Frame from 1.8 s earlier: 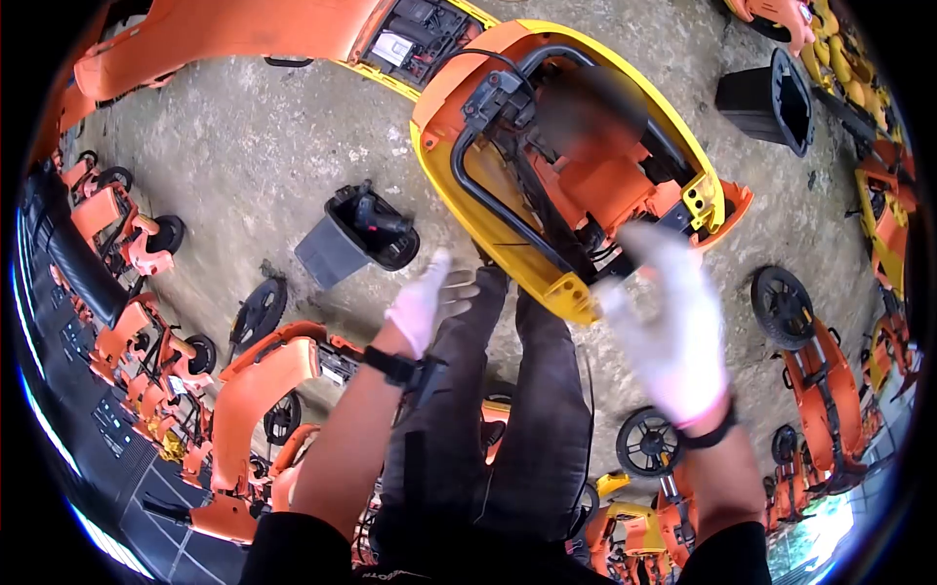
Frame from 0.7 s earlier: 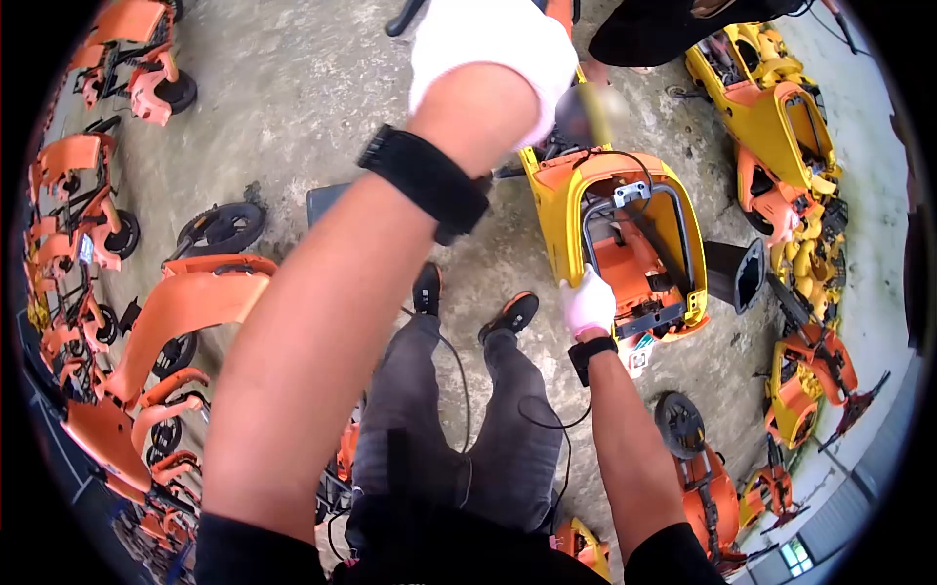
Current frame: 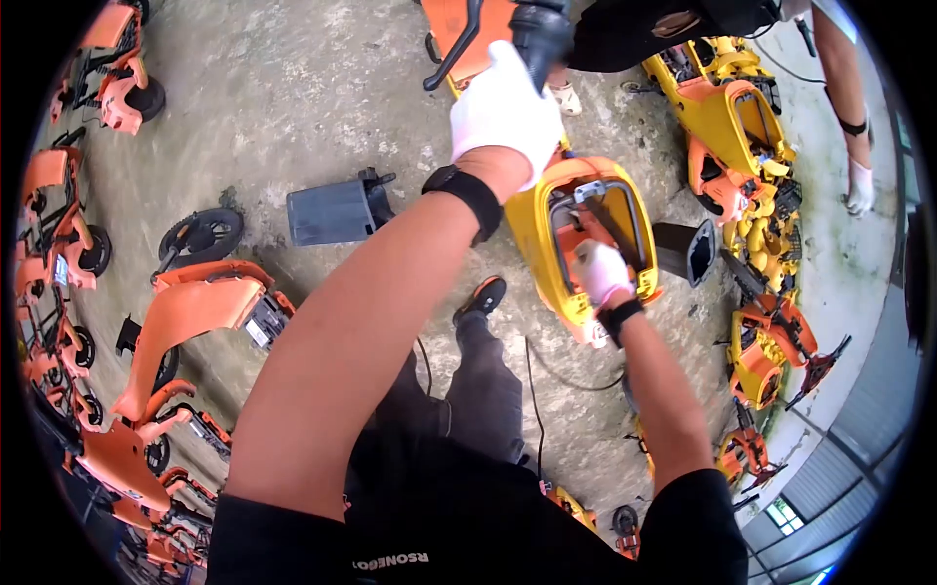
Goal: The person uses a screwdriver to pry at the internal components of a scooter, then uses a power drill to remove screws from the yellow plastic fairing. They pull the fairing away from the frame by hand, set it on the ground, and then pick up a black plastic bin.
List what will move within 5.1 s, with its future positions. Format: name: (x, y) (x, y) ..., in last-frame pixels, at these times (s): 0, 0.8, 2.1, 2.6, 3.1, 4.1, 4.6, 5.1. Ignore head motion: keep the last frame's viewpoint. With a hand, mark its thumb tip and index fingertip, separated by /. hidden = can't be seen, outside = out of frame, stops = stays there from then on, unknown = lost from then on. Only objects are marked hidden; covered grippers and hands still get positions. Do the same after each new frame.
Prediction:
black-handled screwdriver: hidden hidden (441, 203) (601, 178) (537, 93) (550, 76) (566, 78) (583, 79)
left hand: (540, 85)/(507, 70) (334, 366)/(338, 368) (312, 332)/(311, 324) (535, 139)/(491, 90) (499, 69)/(475, 52) (515, 75)/(491, 71) unknown
right hand: (576, 251)/(580, 248) (475, 270)/(481, 273) (455, 218)/(462, 222) (603, 212)/(596, 217) (521, 98)/(521, 102) (552, 79)/(551, 84) unknown

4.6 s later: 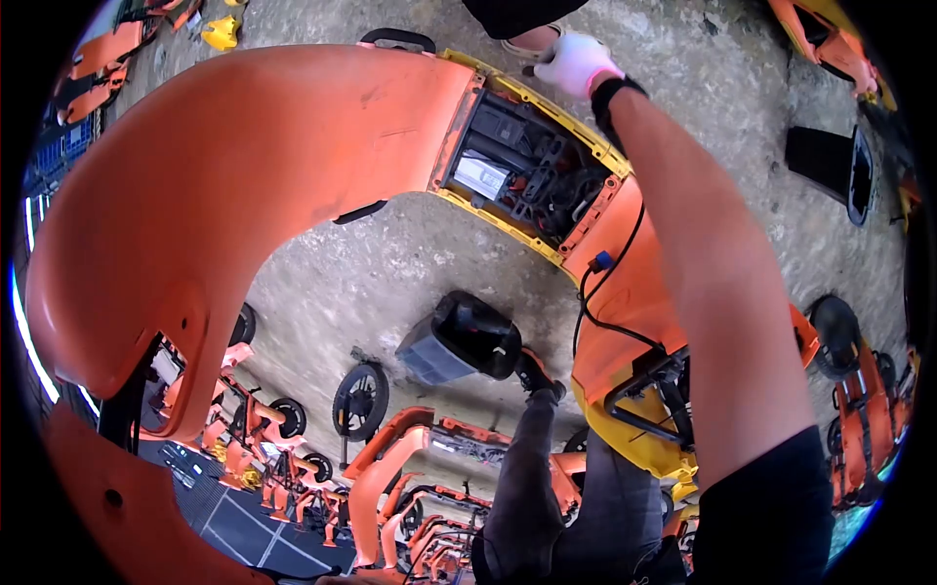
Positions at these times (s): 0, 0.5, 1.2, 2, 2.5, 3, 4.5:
yellow plastic scooter fairing: (615, 366) (615, 366) (615, 366) (615, 366) (615, 366) (615, 366) (583, 428)
black-handled screwdriver: (530, 100) (554, 89) (584, 186) (612, 348) (603, 564) (512, 369) hidden

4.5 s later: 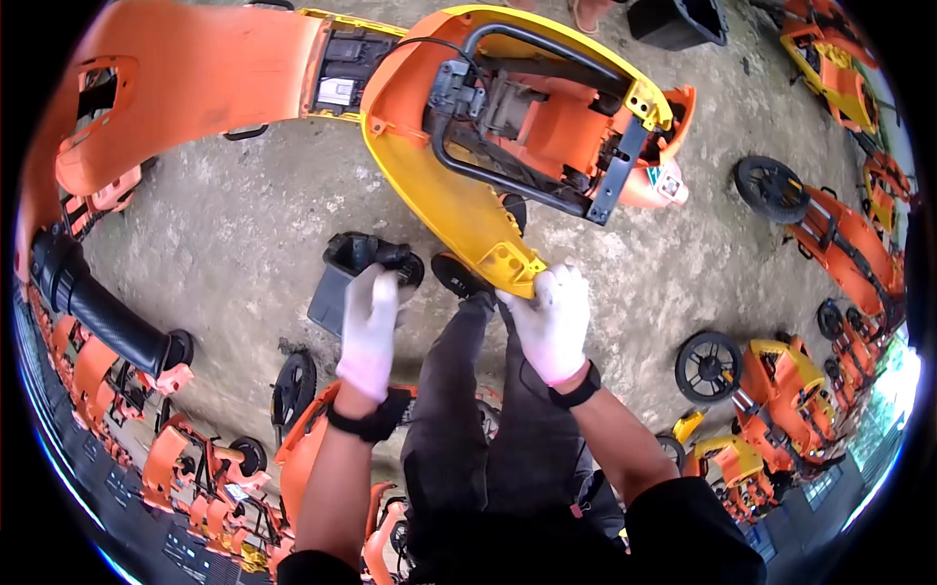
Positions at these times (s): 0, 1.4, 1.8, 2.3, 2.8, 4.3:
yellow plastic scooter fairing: (432, 197) (402, 185) (364, 151) (361, 114) (407, 136) (381, 158)
left hand: (372, 272)/(380, 263) (476, 224)/(469, 235) (437, 196)/(416, 209) (419, 152)/(429, 160) (500, 205)/(506, 194) (478, 200)/(494, 199)
right hand: (506, 292)/(535, 291) (609, 85)/(630, 59) (615, 83)/(633, 60) (608, 82)/(638, 61) (608, 83)/(637, 61) (622, 55)/(612, 73)

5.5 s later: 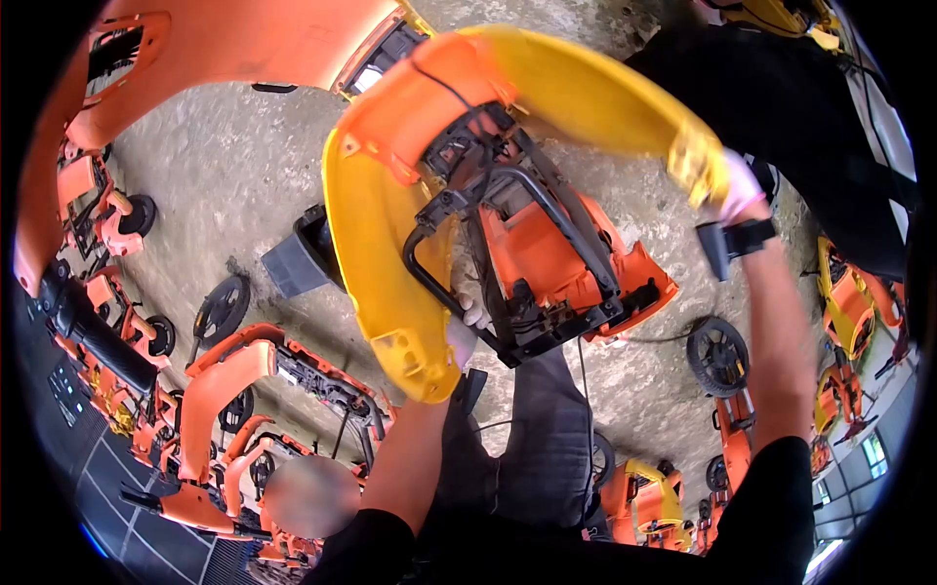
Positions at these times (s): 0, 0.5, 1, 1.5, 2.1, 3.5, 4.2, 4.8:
yellow plastic scooter fairing: (373, 234) (352, 224) (372, 208) (364, 210) (307, 188) (347, 182) (295, 204) (200, 226)
left hand: (437, 298)/(459, 305) (446, 284)/(461, 288) (403, 316)/(333, 287) (403, 335)/(331, 297) (268, 301)/(261, 279) (224, 289)/(237, 283) (216, 263)/(231, 260) (121, 266)/(135, 257)
right hand: (690, 132)/(669, 132) (644, 119)/(628, 145) (641, 137)/(616, 139) (648, 50)/(640, 59) (236, 188)/(244, 195) (243, 283)/(254, 279) (386, 224)/(383, 214) (232, 259)/(238, 238)

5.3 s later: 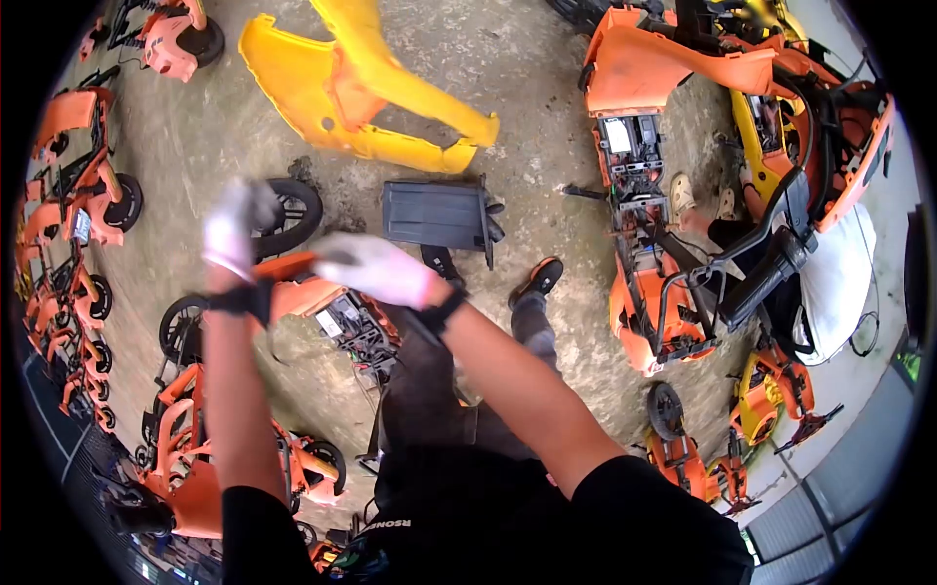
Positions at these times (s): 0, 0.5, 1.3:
left hand: (241, 192)/(253, 194) (365, 317)/(369, 325) (482, 280)/(472, 282)
right hand: (335, 258)/(335, 240) (623, 299)/(622, 304) (511, 244)/(517, 243)

